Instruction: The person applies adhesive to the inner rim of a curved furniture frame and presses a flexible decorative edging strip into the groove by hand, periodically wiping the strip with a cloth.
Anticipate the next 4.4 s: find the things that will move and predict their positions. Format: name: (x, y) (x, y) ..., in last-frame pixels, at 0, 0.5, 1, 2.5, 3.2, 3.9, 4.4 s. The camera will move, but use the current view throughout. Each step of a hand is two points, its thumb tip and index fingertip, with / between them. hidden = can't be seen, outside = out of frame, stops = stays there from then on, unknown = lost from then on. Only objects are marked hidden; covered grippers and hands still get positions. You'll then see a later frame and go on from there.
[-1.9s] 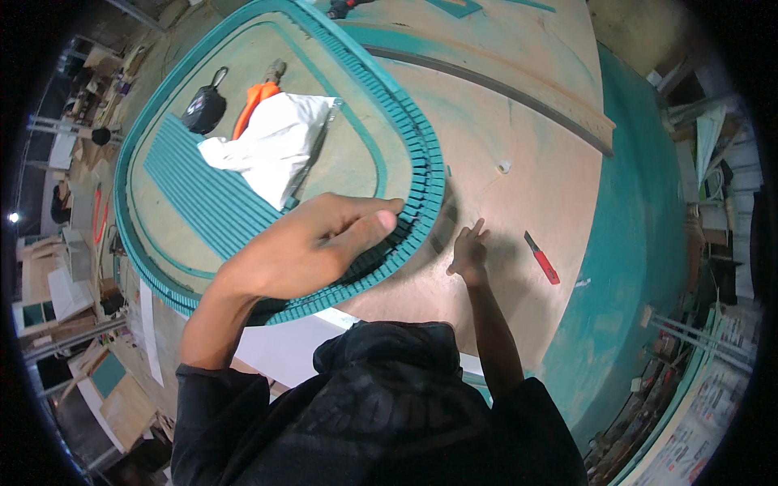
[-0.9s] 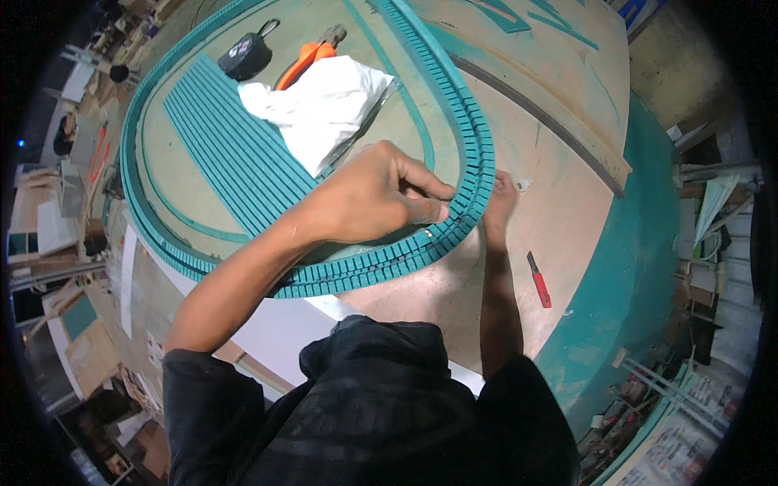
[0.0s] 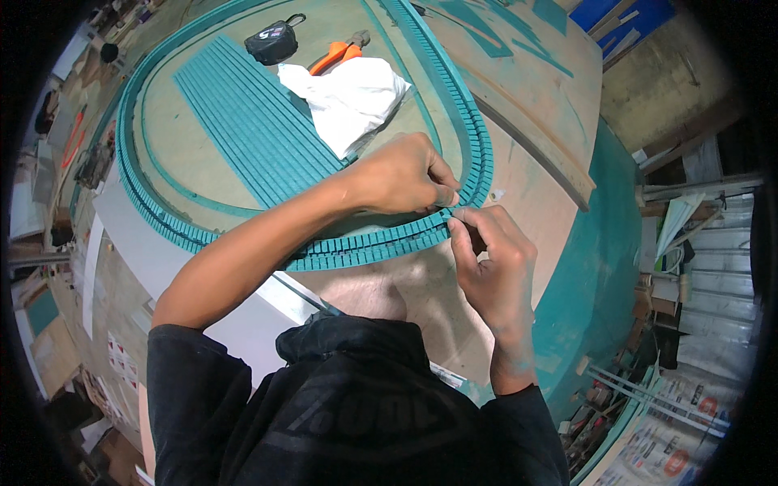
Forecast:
left hand: (447, 199)/(451, 192) (449, 196)/(454, 192) (447, 196)/(449, 197) (441, 200)/(444, 198) (386, 232)/(436, 208) (409, 211)/(430, 221) (398, 197)/(439, 207)
right hand: (456, 226)/(459, 215) (462, 229)/(459, 205) (460, 229)/(452, 212) (480, 264)/(493, 219) (432, 290)/(436, 271) (416, 288)/(430, 268) (413, 290)/(427, 269)

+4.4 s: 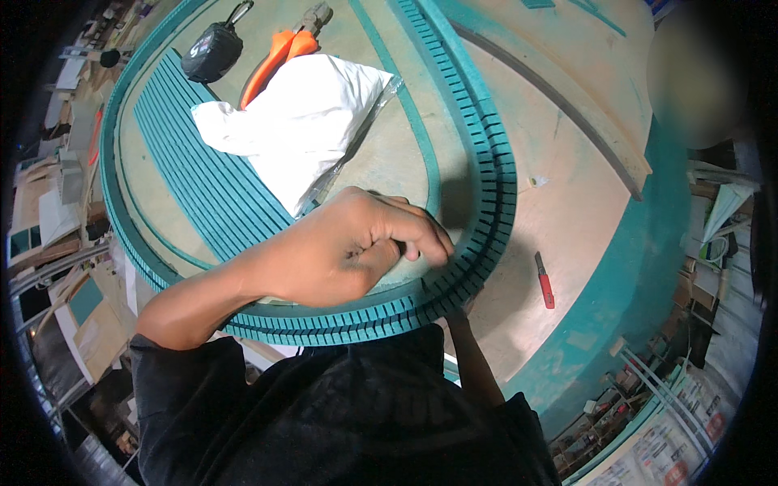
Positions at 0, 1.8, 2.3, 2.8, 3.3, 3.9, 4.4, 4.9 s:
left hand: (375, 255)/(432, 266) outside (179, 442)/(175, 439) (312, 313)/(312, 296) (305, 312)/(306, 293) (244, 275)/(265, 265) (415, 66)/(378, 64) (440, 4)/(428, 8)
right hand: (442, 277)/(457, 256) (440, 313)/(464, 292) (423, 321)/(461, 291) (421, 322)/(459, 294) (414, 325)/(457, 298) (416, 316)/(448, 297) (475, 276)/(481, 272) (461, 189)/(507, 192)

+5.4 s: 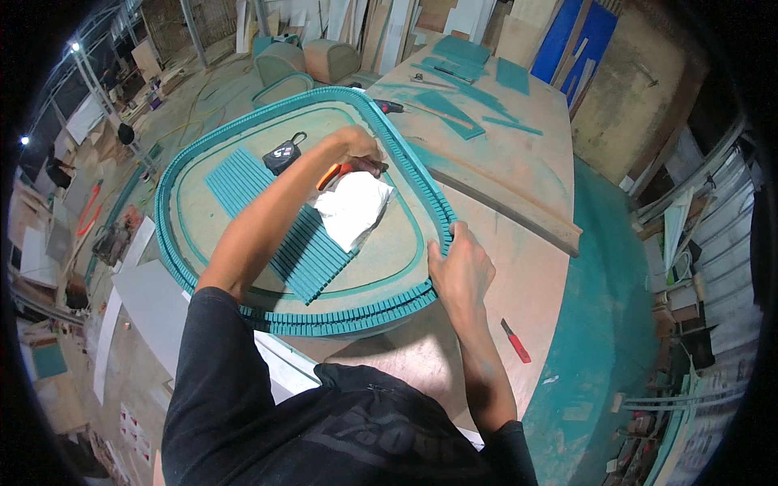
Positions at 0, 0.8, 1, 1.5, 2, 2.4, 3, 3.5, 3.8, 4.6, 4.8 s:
teal slotted edging strip: (428, 204) (420, 187) (411, 167) (297, 192) (262, 285) (260, 302) (261, 299) (254, 305) (262, 309) (274, 308) (287, 307)
left hand: (386, 153)/(382, 159) (385, 127)/(378, 134) (370, 101)/(366, 113) (228, 161)/(242, 153) (223, 279)/(233, 258) (227, 303)/(234, 281) (231, 307)/(239, 282) (236, 298)/(246, 290) (254, 295)/(248, 298) (255, 296)/(254, 297) (251, 303)/(256, 300)
right hand: (434, 246)/(455, 233) (441, 242)/(453, 236) (434, 236)/(447, 227) (418, 248)/(419, 220) (276, 296)/(269, 244) (258, 308)/(250, 281) (262, 311)/(255, 282) (265, 315)/(261, 287) (268, 319)/(263, 292) (267, 326)/(266, 297) (325, 324)/(318, 269)

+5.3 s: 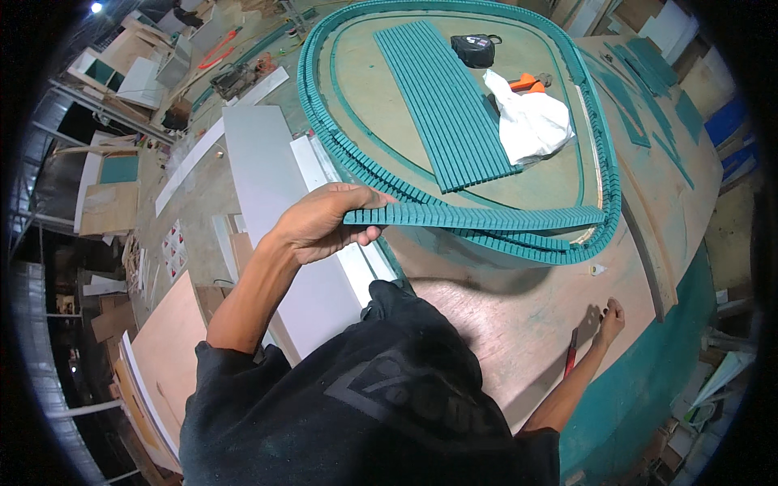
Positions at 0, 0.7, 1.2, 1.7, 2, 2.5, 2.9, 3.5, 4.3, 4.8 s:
teal slotted edging strip: (477, 220) (496, 227) (493, 248) (492, 254) (485, 257) (482, 256) (484, 258) (486, 256) (492, 241) (423, 151)
small white glue bottle: (598, 270) (596, 267) (623, 275) (480, 315) (468, 315) (469, 319) (467, 320) (585, 304) (550, 320) (541, 318)
left hand: (384, 195)/(397, 203) (380, 265)/(403, 262) (407, 266)/(429, 256) (416, 268)/(441, 258) (413, 270)/(438, 259) (413, 271)/(438, 261) (413, 273)/(438, 263) (409, 270)/(432, 264) (391, 229)/(402, 234) (312, 75)/(312, 75)
right hand: (611, 298)/(612, 300) (591, 261)/(602, 263) (605, 271)/(615, 270) (462, 332)/(477, 309) (451, 329)/(464, 311) (451, 331)/(465, 314) (445, 334)/(459, 314) (573, 315)/(583, 299) (545, 319)/(553, 313) (537, 322)/(547, 317)

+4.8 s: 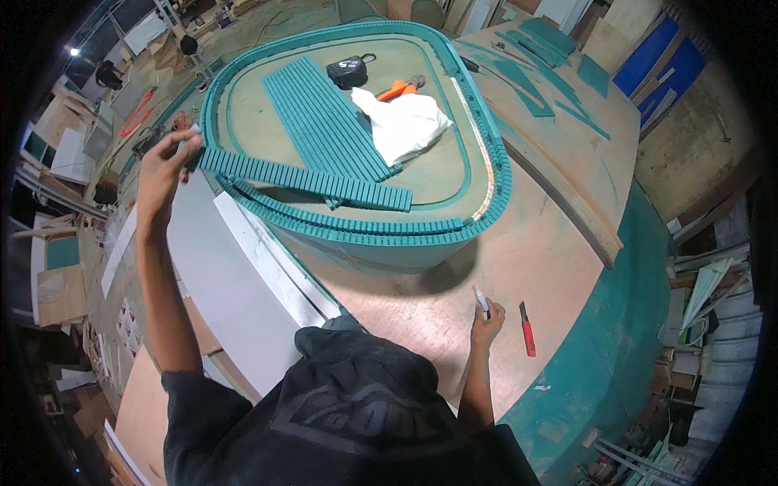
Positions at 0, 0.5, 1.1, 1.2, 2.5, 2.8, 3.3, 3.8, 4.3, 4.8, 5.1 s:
teal slotted edging strip: (306, 181) (307, 156) (322, 132) (321, 128) (310, 62) (325, 44) (332, 52) (336, 49) (339, 19) outside outside
white plastic adhesive bag: (405, 125) (405, 125) (405, 125) (405, 125) (429, 83) (420, 43) (465, 49) (477, 50) (466, 85) (456, 117) (460, 132)
small white glue bottle: (483, 303) (481, 305) (485, 315) (481, 321) hidden hidden hidden (482, 316) stops
left hand: (199, 137)/(201, 137) (235, 83)/(233, 94) (269, 54)/(269, 57) (269, 54)/(272, 57) outside outside outside outside outside unknown
right hand: (478, 307)/(487, 299) (480, 308)/(488, 308) (483, 313)/(494, 315) (483, 315)/(494, 318) (411, 15)/(417, 14) outside outside outside (387, 3)/(405, 16) (390, 55)/(391, 48) (398, 70)/(391, 57)

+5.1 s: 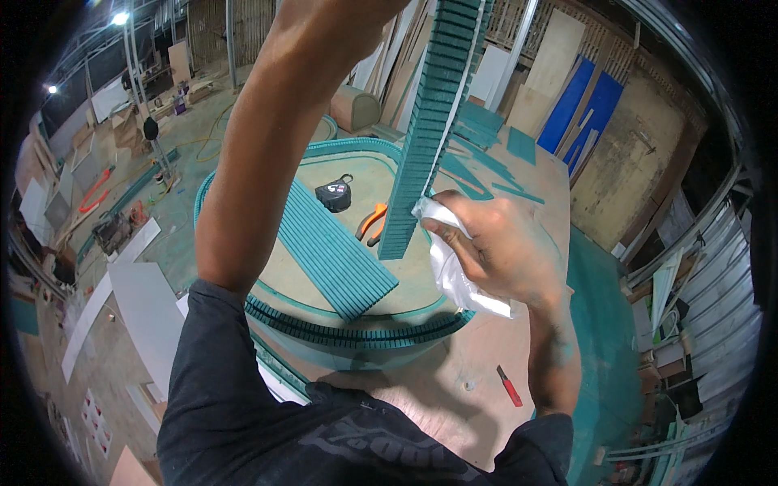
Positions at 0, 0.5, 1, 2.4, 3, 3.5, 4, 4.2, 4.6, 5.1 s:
teal slotted edging strip: (442, 85) (431, 57) (437, 49) (431, 160) (435, 154) (439, 254) (426, 257) (425, 264) (416, 275) (434, 252)
white plastic adhesive bag: (455, 259) (441, 274) (443, 281) hidden (483, 323) (483, 323) (483, 323) (483, 323) (483, 323) hidden
right hand: (426, 229)/(417, 216) (419, 245)/(412, 226) (419, 253)/(412, 233) (529, 269)/(530, 266) (444, 303)/(441, 241) (456, 350)/(465, 323) (452, 319)/(462, 304) (450, 324)/(462, 311) (474, 310)/(484, 287) (473, 307)/(454, 307)

